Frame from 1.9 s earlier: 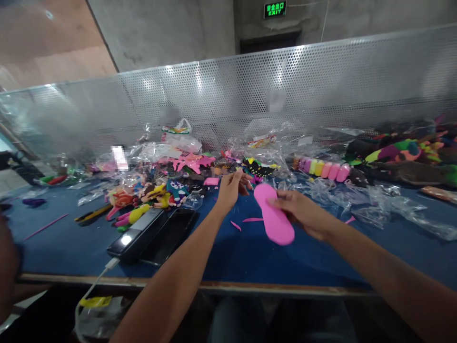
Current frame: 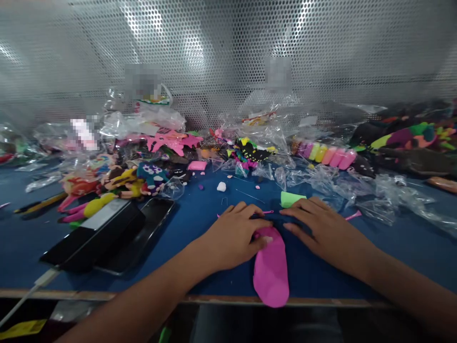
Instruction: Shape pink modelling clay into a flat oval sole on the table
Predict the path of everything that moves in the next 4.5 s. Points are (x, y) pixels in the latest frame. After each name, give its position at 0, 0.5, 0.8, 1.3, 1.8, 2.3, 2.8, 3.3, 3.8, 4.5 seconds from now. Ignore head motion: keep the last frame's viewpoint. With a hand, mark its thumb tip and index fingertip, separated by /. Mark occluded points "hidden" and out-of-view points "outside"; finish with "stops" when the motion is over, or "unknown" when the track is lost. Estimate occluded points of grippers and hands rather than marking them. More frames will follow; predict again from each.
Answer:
flat pink clay oval: (271, 267) (271, 267) (277, 265) (274, 259) stops
pink plastic sculpting knife: (268, 212) (267, 207) (266, 203) (289, 225) (285, 224) (279, 220) (272, 225) (265, 219) (257, 221) (258, 231)
left hand: (270, 239)/(274, 225) (270, 244)/(272, 230) (292, 297)/(285, 240) (278, 294)/(288, 270) (272, 277)/(285, 266) (271, 272)/(281, 247) (271, 270)/(282, 242) (270, 269)/(281, 247) (273, 276)/(284, 272) (269, 271)/(281, 250)
right hand: (286, 228)/(278, 217) (258, 211)/(259, 211) (279, 204)/(268, 201) (292, 226)/(298, 237) (295, 227)/(288, 223) (289, 223)/(286, 228) (287, 224)/(273, 226) (278, 218)/(261, 220) (273, 217)/(258, 221) (275, 226)/(260, 232)

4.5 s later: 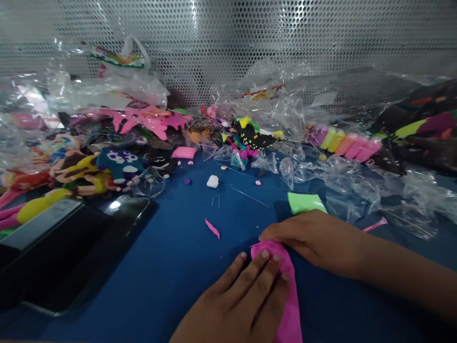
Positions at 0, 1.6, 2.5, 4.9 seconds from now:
pink plastic sculpting knife: (257, 244) (289, 240) (298, 240) (338, 260)
left hand: (272, 314)/(289, 278) (281, 311)/(297, 276) (252, 292)/(248, 238) (227, 316)/(267, 309)
right hand: (280, 240)/(260, 245) (319, 252)/(295, 239) (316, 249)/(298, 237) unknown

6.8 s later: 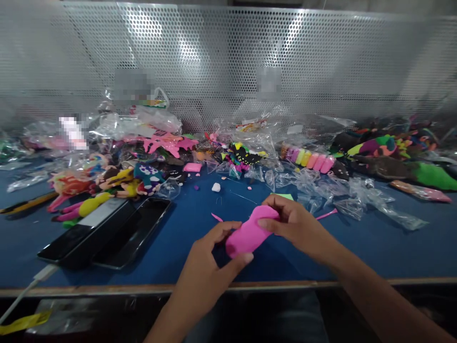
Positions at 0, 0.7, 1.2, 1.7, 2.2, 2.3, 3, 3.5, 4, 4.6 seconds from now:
flat pink clay oval: (252, 232) (241, 235) (244, 234) (275, 220) (246, 226) stops
left hand: (245, 250)/(239, 226) (243, 238)/(248, 235) (240, 236)/(243, 231) (216, 211)/(219, 203) (214, 213)/(214, 212) (215, 217)/(216, 216) (213, 165)/(215, 163) (210, 175)/(209, 174) (207, 178)/(209, 175) (209, 181)/(208, 180)
right hand: (259, 221)/(263, 218) (252, 238)/(240, 223) (250, 234)/(243, 207) (270, 205)/(264, 193) (238, 210)/(235, 205) (241, 208)/(238, 203) (242, 177)/(242, 180) (248, 176)/(248, 179) (246, 179)/(246, 182) (246, 179)/(245, 182)

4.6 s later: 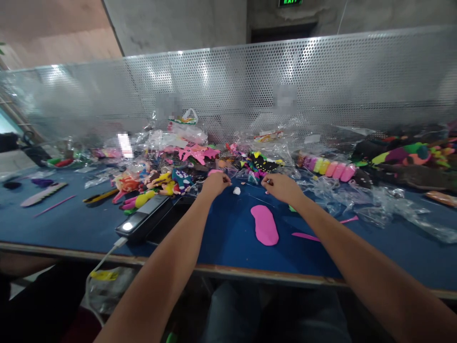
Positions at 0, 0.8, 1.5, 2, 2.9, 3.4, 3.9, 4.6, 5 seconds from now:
green clay packet: (292, 209) (302, 206) (290, 203) (260, 177) (248, 174) (250, 178) stops
left hand: (230, 185)/(230, 183) (232, 174)/(232, 177) (243, 195)/(245, 188) (265, 181)/(260, 171) (260, 179)/(256, 170) (257, 174)/(254, 170) (252, 171)/(250, 169) stops
right hand: (264, 183)/(263, 186) (294, 209)/(294, 203) (275, 197)/(280, 200) (260, 167)/(260, 166) (257, 176)/(257, 176) (256, 175)/(260, 181) (255, 177)/(254, 181) stops

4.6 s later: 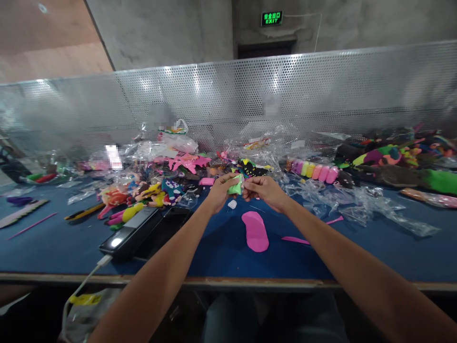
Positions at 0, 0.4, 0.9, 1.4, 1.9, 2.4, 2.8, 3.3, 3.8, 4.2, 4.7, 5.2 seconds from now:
right hand: (243, 184)/(245, 192) (243, 184)/(243, 190) (245, 181)/(245, 189) (245, 180)/(245, 188) (243, 181)/(245, 188) (244, 182)/(246, 190) (241, 188)/(243, 191) (240, 188)/(242, 193) (238, 193)/(237, 197) (239, 189)/(238, 196) stops

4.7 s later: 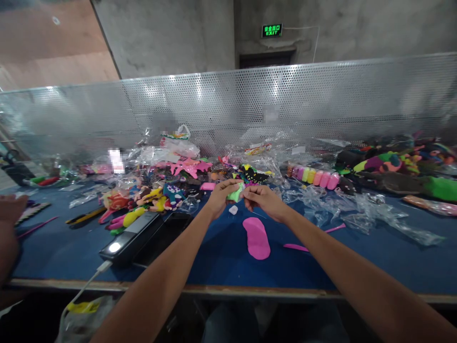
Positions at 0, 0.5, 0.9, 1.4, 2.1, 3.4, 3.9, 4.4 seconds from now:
green clay packet: (236, 192) (235, 193) (235, 194) (236, 194) (241, 192) (244, 192) (244, 195) (242, 200)
left hand: (241, 185)/(243, 184) (240, 186)/(242, 184) (240, 186)/(242, 184) (240, 186)/(242, 184) (254, 202)/(249, 183) (247, 186)/(247, 191) (247, 189)/(246, 194) (247, 189)/(242, 200)
right hand: (242, 193)/(240, 200) (242, 193)/(240, 199) (243, 194)/(240, 199) (242, 194)/(240, 199) (248, 187)/(252, 194) (248, 188)/(249, 195) stops

